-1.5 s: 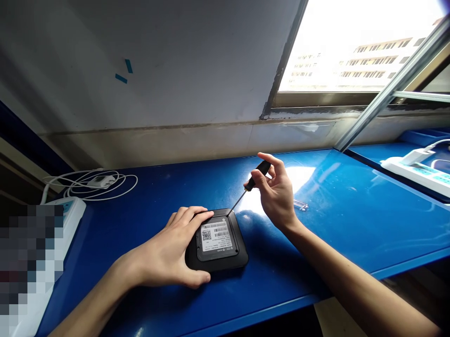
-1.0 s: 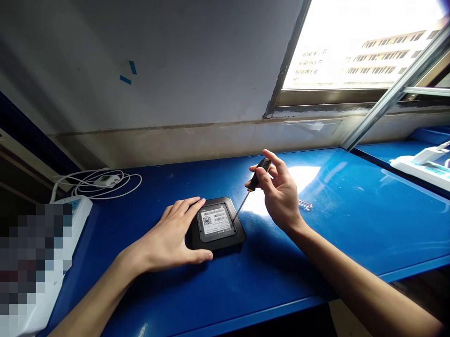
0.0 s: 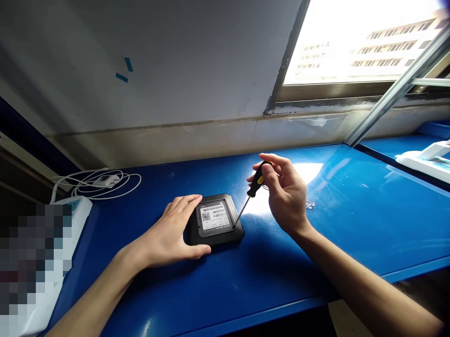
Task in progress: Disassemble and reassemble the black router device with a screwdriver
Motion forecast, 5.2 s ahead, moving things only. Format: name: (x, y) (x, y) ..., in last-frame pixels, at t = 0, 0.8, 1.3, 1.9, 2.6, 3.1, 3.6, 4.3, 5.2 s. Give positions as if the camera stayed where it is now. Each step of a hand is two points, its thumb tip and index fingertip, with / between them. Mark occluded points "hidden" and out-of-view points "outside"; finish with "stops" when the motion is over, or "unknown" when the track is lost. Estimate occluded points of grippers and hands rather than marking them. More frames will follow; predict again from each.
black and yellow screwdriver: (251, 193) (253, 193) (252, 192) (251, 191) (254, 195) (253, 194) (244, 186) (231, 199) (232, 199)
right hand: (265, 165)/(260, 158) (271, 165)/(258, 154) (268, 163)/(257, 155) (265, 164)/(257, 155) (259, 166)/(258, 161) (261, 167)/(256, 158) (255, 170)/(258, 152) (246, 176)/(240, 166) (241, 179)/(241, 167)

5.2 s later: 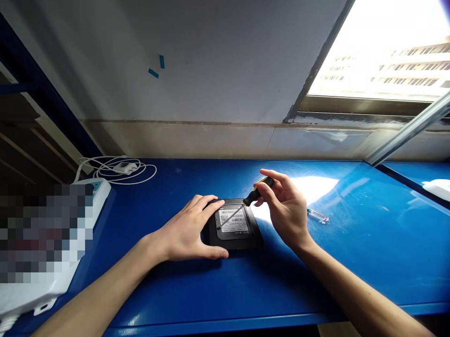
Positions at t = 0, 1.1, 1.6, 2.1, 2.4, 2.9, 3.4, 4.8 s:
black and yellow screwdriver: (247, 201) (247, 200) (247, 201) (250, 196) (255, 195) (281, 184) (276, 186) (274, 186)
right hand: (259, 183)/(259, 171) (265, 183)/(260, 165) (261, 186)/(261, 167) (263, 181)/(265, 165) (272, 177)/(271, 163) (301, 164)/(304, 156) (293, 168)/(299, 158) (293, 166)/(290, 159)

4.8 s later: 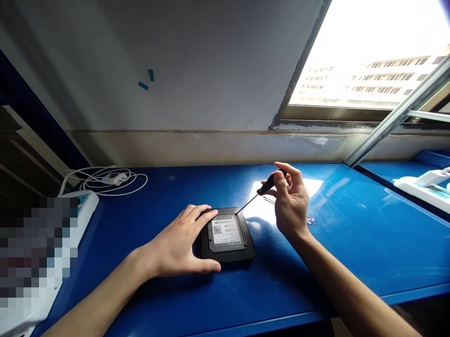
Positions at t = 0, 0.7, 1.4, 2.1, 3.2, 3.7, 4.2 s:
black and yellow screwdriver: (261, 191) (259, 189) (260, 192) (260, 190) (257, 201) stops
left hand: (219, 270)/(219, 213) (220, 272)/(219, 212) (219, 270)/(217, 213) (218, 270)/(217, 214) (213, 257)/(215, 209) stops
right hand: (277, 171)/(274, 165) (270, 173)/(274, 163) (278, 171)/(276, 165) (277, 172)/(276, 164) (265, 177)/(265, 169) (267, 175)/(262, 172) (272, 174)/(264, 172)

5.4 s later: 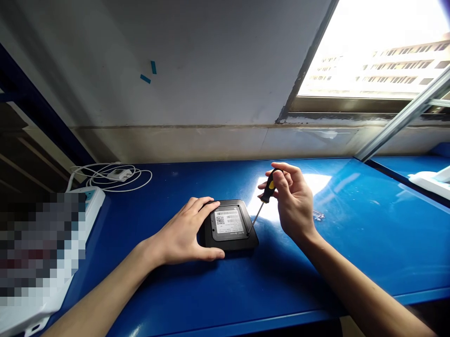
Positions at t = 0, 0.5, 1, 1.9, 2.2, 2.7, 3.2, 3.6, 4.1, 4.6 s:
black and yellow screwdriver: (265, 198) (265, 198) (266, 199) (247, 204) (248, 202) stops
left hand: (222, 257)/(219, 205) (223, 256)/(219, 205) (222, 255)/(222, 205) (227, 265)/(226, 210) stops
right hand: (275, 171)/(272, 167) (272, 172)/(271, 167) (272, 172)/(270, 166) (256, 188)/(258, 172) (256, 186)/(259, 171) (262, 182)/(257, 172) (258, 183)/(254, 169) (256, 183)/(252, 170) (259, 182)/(254, 171) (263, 180)/(255, 169)

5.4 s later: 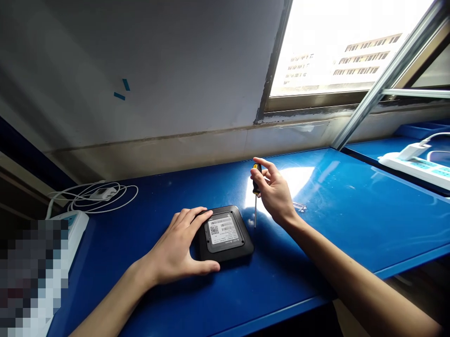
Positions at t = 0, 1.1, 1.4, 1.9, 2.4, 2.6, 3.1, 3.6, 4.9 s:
black and yellow screwdriver: (256, 193) (250, 214) stops
thin screwdriver with clear blue handle: (284, 202) (285, 202) (309, 187) (273, 209) (268, 212) (267, 212) (267, 210) (261, 213) (273, 208)
right hand: (250, 169)/(250, 161) (294, 205)/(292, 203) (316, 183)/(314, 188) (278, 195)/(280, 205) (273, 200)/(277, 209) (271, 200)/(276, 208) (270, 200)/(276, 207) (264, 207)/(275, 212) (283, 206)/(287, 214)

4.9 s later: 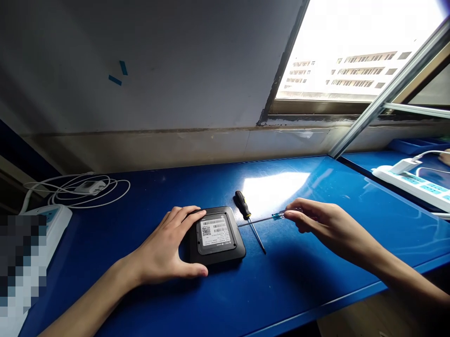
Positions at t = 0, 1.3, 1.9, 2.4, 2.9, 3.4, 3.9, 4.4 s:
black router with white label: (216, 234) (216, 234) (215, 233) (215, 235) (214, 242) (217, 244) stops
thin screwdriver with clear blue handle: (274, 216) (268, 209) (292, 207) (288, 210) stops
left hand: (205, 270)/(207, 213) (207, 274)/(205, 212) (206, 270)/(205, 212) (205, 271)/(205, 211) (213, 286)/(206, 213) (220, 287)/(206, 212) (216, 288)/(209, 215) (213, 293)/(211, 221)
right hand: (285, 214)/(286, 221) (269, 205)/(278, 214) (299, 211)/(303, 218) (243, 211)/(242, 213) (214, 208)/(220, 214) (210, 200)/(222, 215) stops

